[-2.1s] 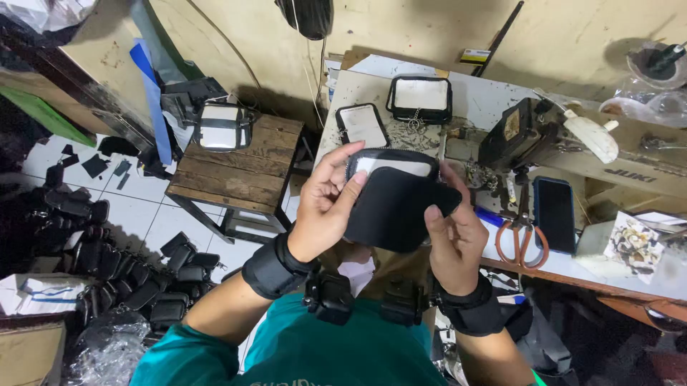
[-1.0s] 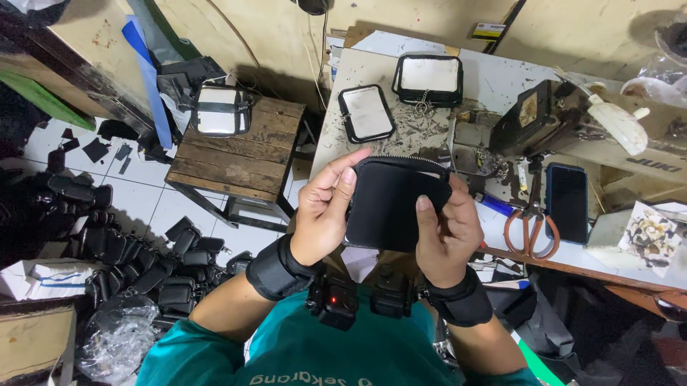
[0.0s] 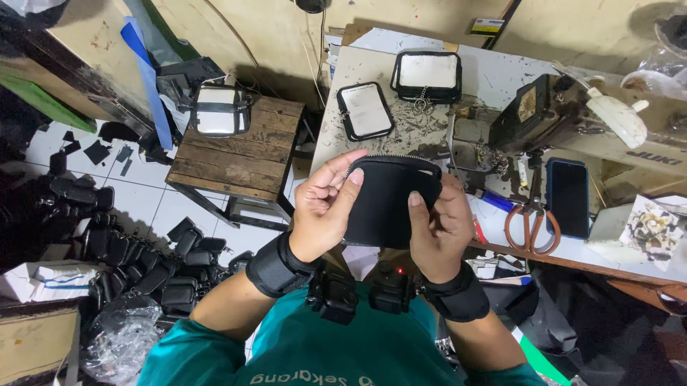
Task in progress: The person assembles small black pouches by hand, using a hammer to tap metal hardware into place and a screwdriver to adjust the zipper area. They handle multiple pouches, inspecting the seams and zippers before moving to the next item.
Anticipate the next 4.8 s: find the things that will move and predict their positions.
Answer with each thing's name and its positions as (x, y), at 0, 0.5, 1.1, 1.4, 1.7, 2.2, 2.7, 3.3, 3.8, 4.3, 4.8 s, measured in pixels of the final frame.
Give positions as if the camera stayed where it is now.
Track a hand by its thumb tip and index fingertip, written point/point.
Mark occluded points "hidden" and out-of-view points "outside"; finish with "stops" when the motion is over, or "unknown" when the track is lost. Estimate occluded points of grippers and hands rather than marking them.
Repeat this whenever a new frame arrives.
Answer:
black zippered pouch: (390, 202) (378, 195) (377, 198) (378, 201) (376, 204) (383, 201) (381, 206) (371, 209) (353, 220) (369, 192) (354, 185)
left hand: (360, 177)/(363, 153) (338, 168)/(342, 146) (331, 170)/(335, 151) (331, 172)/(335, 154) (335, 173)/(339, 156) (365, 169)/(364, 153) (377, 166)/(375, 151) (368, 192)/(334, 191) (367, 186)/(369, 181) (376, 155)/(383, 160) (342, 185)/(310, 162)
right hand: (417, 193)/(425, 183) (424, 181)/(428, 188) (424, 181)/(424, 196) (427, 179)/(428, 197) (423, 180)/(429, 199) (426, 172)/(424, 169) (403, 188)/(404, 187) (393, 199)/(402, 203) (391, 205)/(397, 205) (384, 197)/(393, 196) (382, 203)/(386, 200)

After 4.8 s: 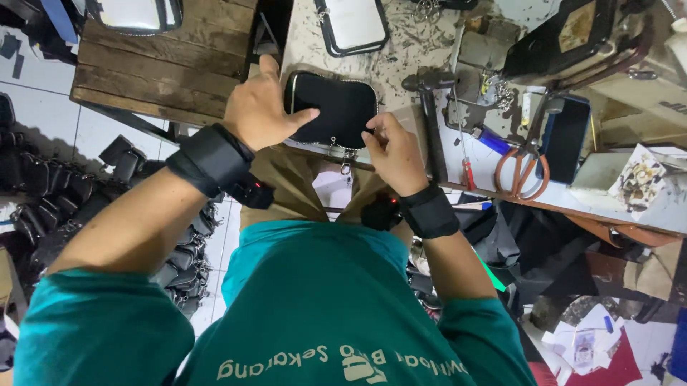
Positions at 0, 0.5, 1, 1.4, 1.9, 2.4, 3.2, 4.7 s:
black zippered pouch: (332, 112) (338, 118) (336, 118) (339, 114) (340, 115) (342, 114) stops
dark-handled hammer: (432, 123) (429, 112) (376, 116) (379, 103) (379, 108) (388, 112) (400, 133) (381, 153)
left hand: (316, 111)/(272, 78) (323, 116)/(283, 70) (328, 111)/(302, 99) (322, 106)/(313, 90) (326, 102)/(316, 88) (328, 100)/(311, 98) (325, 111)/(317, 92) (325, 113)/(315, 97)
right hand: (365, 134)/(370, 130) (428, 129)/(436, 110) (381, 126)/(380, 110) (388, 118)/(387, 90) (389, 119)/(384, 95) (390, 130)/(395, 103) (401, 156)/(405, 144) (383, 179)/(400, 179)

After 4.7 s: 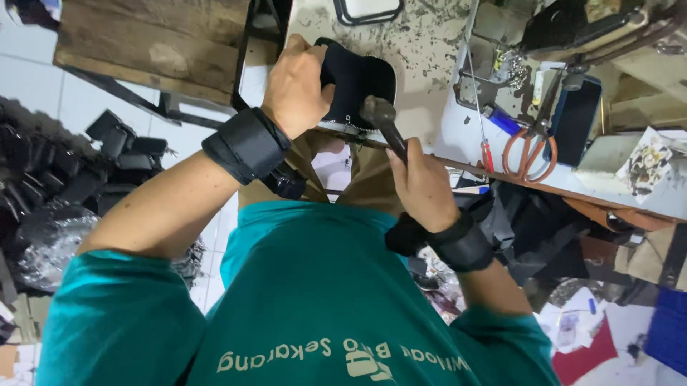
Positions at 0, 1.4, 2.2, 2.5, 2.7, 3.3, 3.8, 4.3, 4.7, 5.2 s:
black zippered pouch: (352, 86) (349, 94) (351, 90) (349, 87) (347, 80) (348, 79) (348, 79) (358, 75) (384, 99) (436, 109)
dark-handled hammer: (390, 131) (393, 81) (409, 89) (408, 102) (404, 118) (402, 138) (428, 115) (460, 72) (626, 85) (626, 85)
left hand: (330, 87)/(321, 69) (329, 99)/(317, 72) (331, 93)/(319, 68) (331, 87)/(318, 57) (330, 81)/(315, 55) (332, 78)/(317, 52) (330, 76)/(320, 49) (341, 50)/(356, 27) (383, 83)/(405, 70) (368, 44)/outside
right hand: (389, 159)/(406, 159) (395, 106)/(406, 103) (402, 112)/(416, 109) (407, 123)/(413, 125) (394, 140)/(408, 138) (389, 155)/(406, 149) (417, 128)/(416, 130) (446, 96)/(456, 79) (398, 105)/(419, 74) (481, 87)/(474, 67)

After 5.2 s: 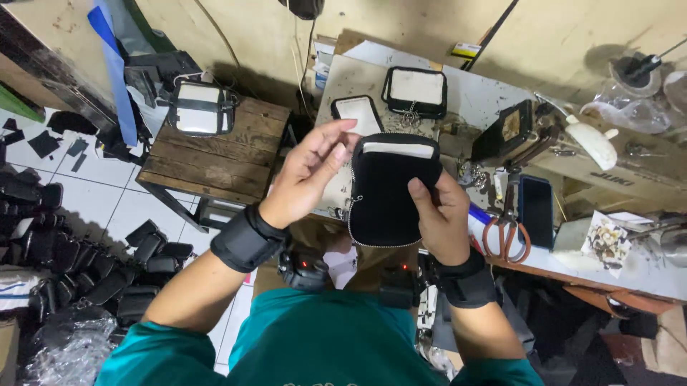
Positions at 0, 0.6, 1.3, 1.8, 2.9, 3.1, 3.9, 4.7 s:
black zippered pouch: (393, 191) (389, 201) (384, 199) (378, 199) (360, 204) (358, 205) (363, 206) (372, 209)
left hand: (343, 153)/(357, 125) (346, 166)/(365, 149) (340, 164)/(360, 151) (344, 167)/(353, 148) (324, 160)/(327, 147) (325, 162)/(326, 148) (315, 158)/(331, 144) (326, 163)/(344, 151)
right hand: (417, 176)/(411, 166) (414, 181)/(411, 167) (410, 176)/(407, 166) (405, 175)/(399, 171) (401, 180)/(406, 184) (402, 180)/(407, 183) (389, 186)/(397, 182) (407, 180)/(400, 187)

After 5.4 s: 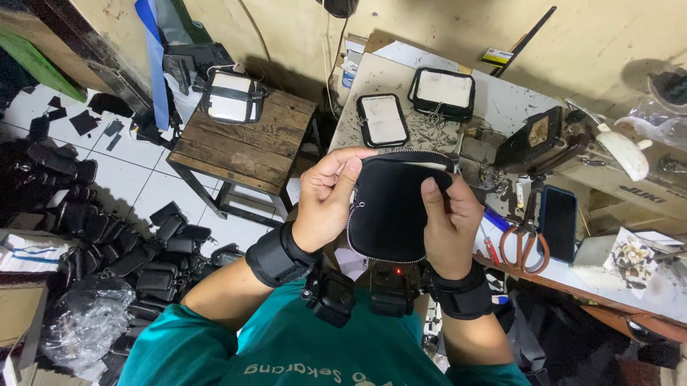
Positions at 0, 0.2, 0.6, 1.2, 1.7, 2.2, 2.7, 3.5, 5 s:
black zippered pouch: (395, 207) (393, 208) (392, 207) (391, 207) (389, 207) (368, 196) (366, 197) (372, 203) (367, 211)
left hand: (357, 155)/(373, 147) (355, 156)/(373, 149) (353, 157)/(372, 150) (349, 159)/(367, 151) (363, 167)/(367, 150) (330, 153)/(334, 141) (330, 152)/(333, 143) (341, 161)/(339, 151) (364, 170)/(370, 161)
right hand: (432, 177)/(423, 181) (428, 175)/(419, 183) (428, 178)/(420, 185) (426, 174)/(416, 178) (423, 177)/(414, 182) (410, 178)/(417, 173) (398, 178)/(412, 167) (411, 176)/(414, 182) (404, 180)/(403, 169)

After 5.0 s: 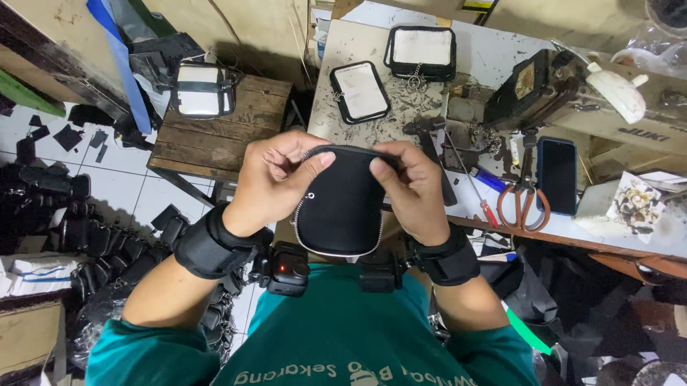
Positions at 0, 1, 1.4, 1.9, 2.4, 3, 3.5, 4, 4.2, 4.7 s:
black zippered pouch: (340, 199) (336, 183) (337, 188) (339, 189) (335, 195) (339, 215) (348, 199) (349, 205) (343, 210) (340, 201)
left hand: (330, 156)/(335, 146) (323, 166)/(310, 115) (324, 172)/(314, 134) (324, 173)/(315, 134) (312, 154)/(310, 139) (341, 169)/(344, 164) (330, 179)/(317, 182) (340, 161)/(344, 165) (336, 166)/(341, 164) (344, 157)/(342, 161)
right hand: (378, 160)/(375, 148) (362, 161)/(364, 127) (362, 164)/(364, 137) (362, 162)/(365, 134) (357, 161)/(358, 137) (355, 174)/(354, 180) (368, 180)/(374, 184) (371, 191)/(372, 194) (383, 182)/(379, 186) (376, 181)/(388, 182)

